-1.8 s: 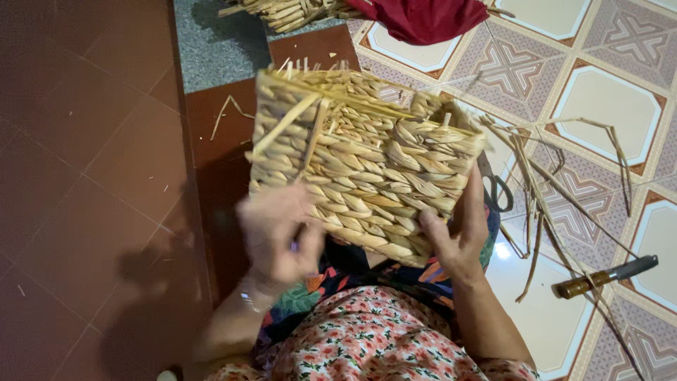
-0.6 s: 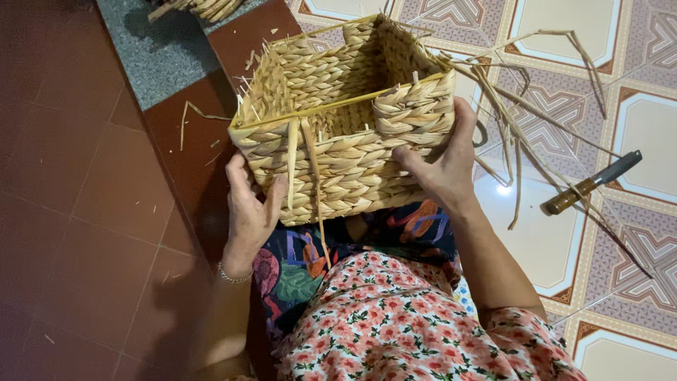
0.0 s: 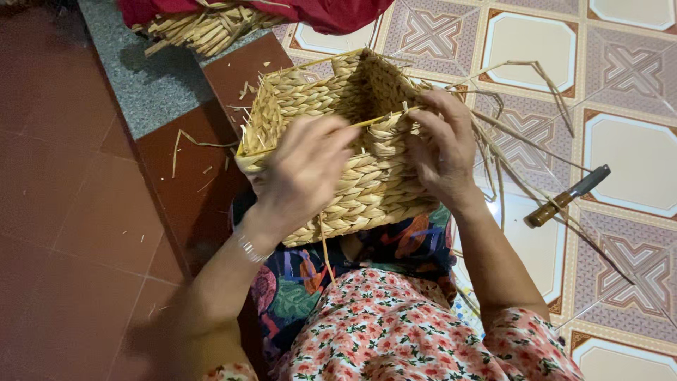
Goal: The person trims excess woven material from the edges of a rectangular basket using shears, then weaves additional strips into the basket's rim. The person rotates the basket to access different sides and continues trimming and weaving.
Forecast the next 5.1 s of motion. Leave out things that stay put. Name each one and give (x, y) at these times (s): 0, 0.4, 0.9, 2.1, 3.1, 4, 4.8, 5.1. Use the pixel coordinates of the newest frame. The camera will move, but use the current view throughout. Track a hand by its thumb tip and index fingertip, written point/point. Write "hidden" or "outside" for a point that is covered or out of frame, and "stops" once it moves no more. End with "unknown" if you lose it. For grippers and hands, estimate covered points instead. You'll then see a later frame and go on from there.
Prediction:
woven rectangular basket: (336, 146) (345, 146) (344, 143) (332, 147) (311, 143) (308, 134) (351, 113) (349, 116)
left hand: (347, 151)/(350, 132) (378, 127)/(400, 101) (382, 123)/(382, 116) (379, 129)/(375, 128) (198, 150)/(194, 131) (174, 146)/(157, 138) (325, 169)/(313, 127) (364, 188)/(359, 153)
right hand: (412, 135)/(415, 112) (411, 139)/(409, 114) (408, 141)/(402, 122) (396, 142)/(394, 127) (290, 157)/(278, 130) (458, 67)/(437, 96) (407, 122)/(382, 121) (416, 135)/(408, 134)

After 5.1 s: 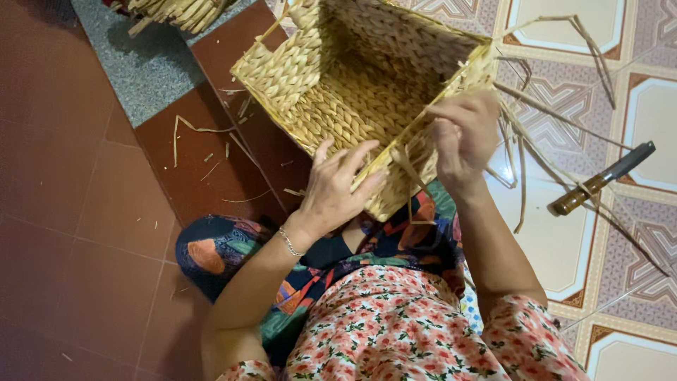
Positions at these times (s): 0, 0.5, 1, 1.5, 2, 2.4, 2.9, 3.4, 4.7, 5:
woven rectangular basket: (365, 101) (369, 101) (374, 107) (371, 112) (381, 117) (369, 117) (365, 117) (368, 113) (370, 107) (372, 105)
left hand: (385, 180)/(379, 142) (389, 161)/(383, 137) (388, 149)/(387, 140) (346, 99)/(301, 50) (296, 73)/(300, 66) (371, 154)/(368, 153) (381, 167)/(380, 155) (382, 158)/(385, 142) (384, 172)/(387, 150) (385, 180)/(393, 151)
right hand: (444, 124)/(433, 121) (406, 180)/(412, 179) (438, 204)/(418, 211) (397, 187)/(404, 179) (388, 178)/(386, 168) (396, 182)/(389, 173) (395, 181)/(391, 175) (388, 171)/(400, 173) (404, 221)/(401, 236) (410, 213)/(391, 223)

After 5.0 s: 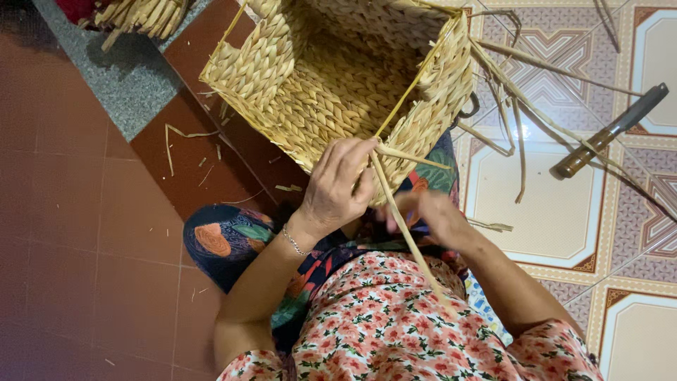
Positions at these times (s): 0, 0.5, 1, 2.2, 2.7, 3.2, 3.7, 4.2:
left hand: (369, 169)/(368, 139) (380, 150)/(375, 126) (381, 144)/(389, 134) (386, 129)/(394, 118) (389, 122)/(388, 95) (390, 108)/(397, 105) (397, 105)/(392, 95) (388, 89)/(385, 85)
right hand: (406, 195)/(388, 208) (382, 103)/(388, 102) (404, 136)/(408, 115) (403, 119)/(413, 103) (396, 85)/(409, 70) (419, 108)/(422, 100) (417, 108)/(413, 98) (443, 116)/(440, 109)

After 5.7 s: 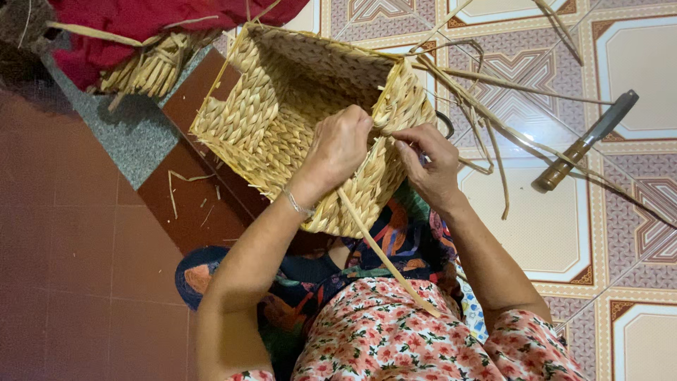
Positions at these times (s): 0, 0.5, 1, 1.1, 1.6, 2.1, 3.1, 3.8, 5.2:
left hand: (366, 119)/(365, 131) (370, 117)/(370, 130) (331, 152)/(336, 145) (324, 174)/(331, 161) (320, 158)/(328, 154) (259, 114)/(245, 91) (340, 180)/(333, 164) (329, 172)/(334, 164) (340, 190)/(336, 179)
right hand: (400, 142)/(397, 135) (401, 158)/(398, 151) (376, 201)/(379, 183) (368, 216)/(371, 194) (357, 178)/(361, 166) (353, 197)/(346, 184) (370, 196)/(340, 187) (387, 204)/(394, 211) (378, 212)/(387, 233)

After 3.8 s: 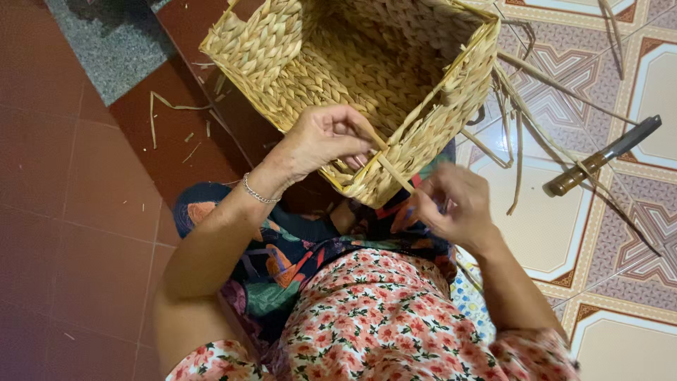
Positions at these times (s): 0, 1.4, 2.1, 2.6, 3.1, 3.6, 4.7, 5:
woven rectangular basket: (351, 85) (361, 85) (352, 84) (289, 71) (306, 75) (325, 79) (376, 97) (376, 97)
black-handled scissors: (492, 119) (492, 119) (492, 119) (492, 119) (492, 119) (492, 119) (452, 122) (446, 122)
dried straw strip with a thin tail: (484, 148) (484, 148) (484, 148) (453, 127) (456, 139) (521, 148) (395, 165) (386, 165)
left hand: (367, 142)/(372, 134) (378, 163)/(378, 151) (312, 143)/(316, 142) (171, 74)/(171, 63) (211, 119)/(209, 116) (270, 156)/(270, 150) (401, 163)/(409, 157) (399, 167)/(407, 162)
right hand: (417, 188)/(424, 197) (399, 194)/(401, 216) (445, 184)/(440, 199) (472, 153)/(476, 142) (464, 156)/(464, 163) (510, 166)/(508, 154) (471, 150)/(472, 148) (450, 143)/(460, 128)

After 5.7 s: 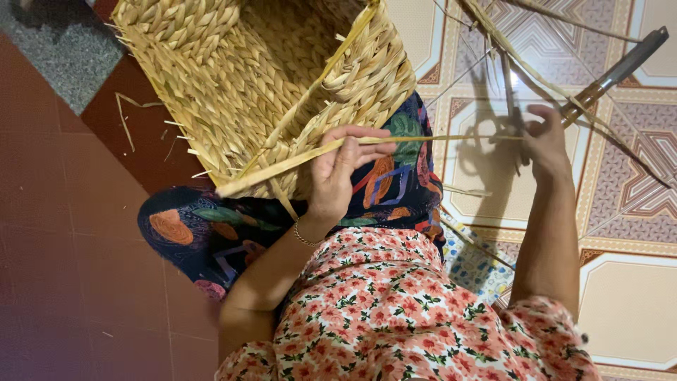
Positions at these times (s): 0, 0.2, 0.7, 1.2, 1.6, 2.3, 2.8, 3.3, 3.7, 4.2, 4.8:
woven rectangular basket: (270, 85) (270, 85) (270, 85) (270, 85) (270, 85) (270, 85) (295, 76) (306, 74) (309, 64) (320, 67) (321, 61)
black-handled scissors: (516, 122) (602, 136) (472, 205) (454, 195) (495, 157) (530, 161) stops
dried straw strip with a thin tail: (323, 150) (312, 143) (337, 142) (342, 151) (390, 216) (413, 196) (420, 194) hidden hidden hidden hidden
left hand: (347, 140)/(365, 132) (331, 131)/(347, 123) (348, 130)/(360, 124) (358, 140)/(372, 138) (402, 171)/(409, 157) (322, 159)/(326, 142) (368, 110)/(351, 92) (341, 85)/(339, 69) (363, 92)/(365, 79) (376, 92)/(353, 87) (384, 89)/(381, 67)
right hand: (516, 130)/(531, 110) (609, 139)/(588, 131) (499, 223)/(442, 194) (466, 194)/(428, 188) (481, 176)/(505, 151) (406, 126)/(398, 120) (389, 114)/(390, 106) (376, 101)/(376, 88) (390, 93)/(391, 85) (407, 108)/(415, 93) (392, 104)/(391, 86)

